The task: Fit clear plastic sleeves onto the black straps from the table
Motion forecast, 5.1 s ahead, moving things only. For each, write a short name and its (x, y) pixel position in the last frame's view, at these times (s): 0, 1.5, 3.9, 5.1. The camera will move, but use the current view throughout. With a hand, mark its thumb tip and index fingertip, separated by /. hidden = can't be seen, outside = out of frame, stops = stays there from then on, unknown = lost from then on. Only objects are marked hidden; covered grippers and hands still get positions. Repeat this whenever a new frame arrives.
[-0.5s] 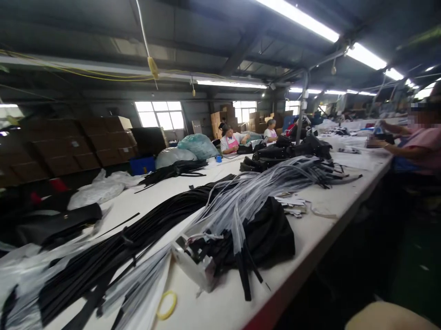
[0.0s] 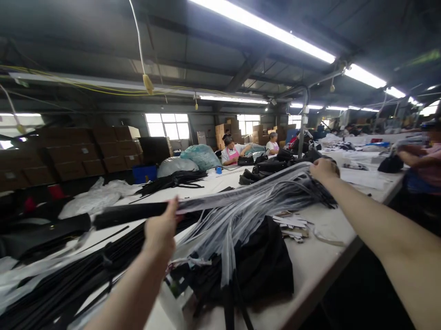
right hand: (306, 160)/(306, 163) outside unknown

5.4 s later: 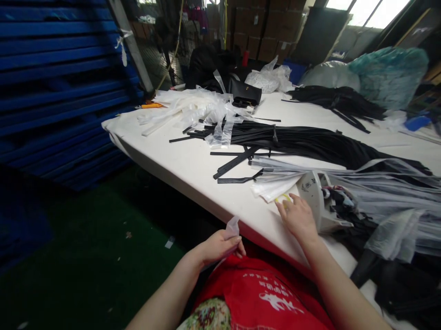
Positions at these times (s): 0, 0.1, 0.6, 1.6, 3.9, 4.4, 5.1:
clear plastic sleeve: (232, 230) (228, 230) (223, 238) (103, 300) (185, 235) (189, 280) (211, 233)
left hand: (243, 238)/(244, 254) (240, 238)/(242, 254) (235, 245)/(237, 261) unknown
right hand: (278, 203)/(283, 202) (274, 201)/(276, 195) (261, 191)/(260, 195) (188, 234)/(191, 239) (180, 236)/(185, 238) (200, 230)/(208, 231) (209, 206)/(218, 206)

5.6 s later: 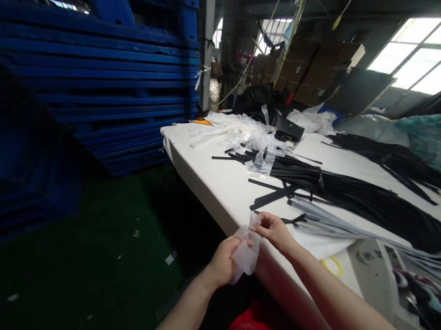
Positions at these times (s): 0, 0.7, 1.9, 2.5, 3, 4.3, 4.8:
clear plastic sleeve: (246, 251) (235, 250) (220, 271) (232, 289) (237, 282) (253, 279) (251, 287)
long black strap: hidden hidden (341, 197) (330, 212) (324, 216) (318, 220) (320, 220)
left hand: (248, 252)/(253, 247) (236, 248)/(239, 240) (228, 271)/(226, 258) (238, 283)/(241, 273) (243, 278)/(246, 269) (264, 284)/(264, 283) (257, 291)/(260, 292)
right hand: (250, 229)/(258, 229) (277, 178)/(280, 173) (310, 190)/(308, 194) (313, 207)/(293, 210) (284, 218)/(265, 222) (263, 235)/(263, 259) (291, 200)/(295, 203)

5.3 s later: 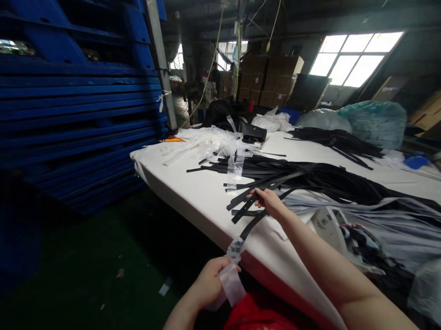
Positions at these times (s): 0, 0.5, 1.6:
clear plastic sleeve: (232, 277) (227, 289) (235, 294)
long black strap: (279, 199) (266, 221) (268, 211)
long black strap: (272, 187) (284, 206) (288, 221)
left hand: (235, 276)/(239, 275) (236, 284)/(239, 281) (240, 286)/(245, 287)
right hand: (253, 190)/(250, 195) (271, 208)/(267, 209) (239, 257)/(235, 257)

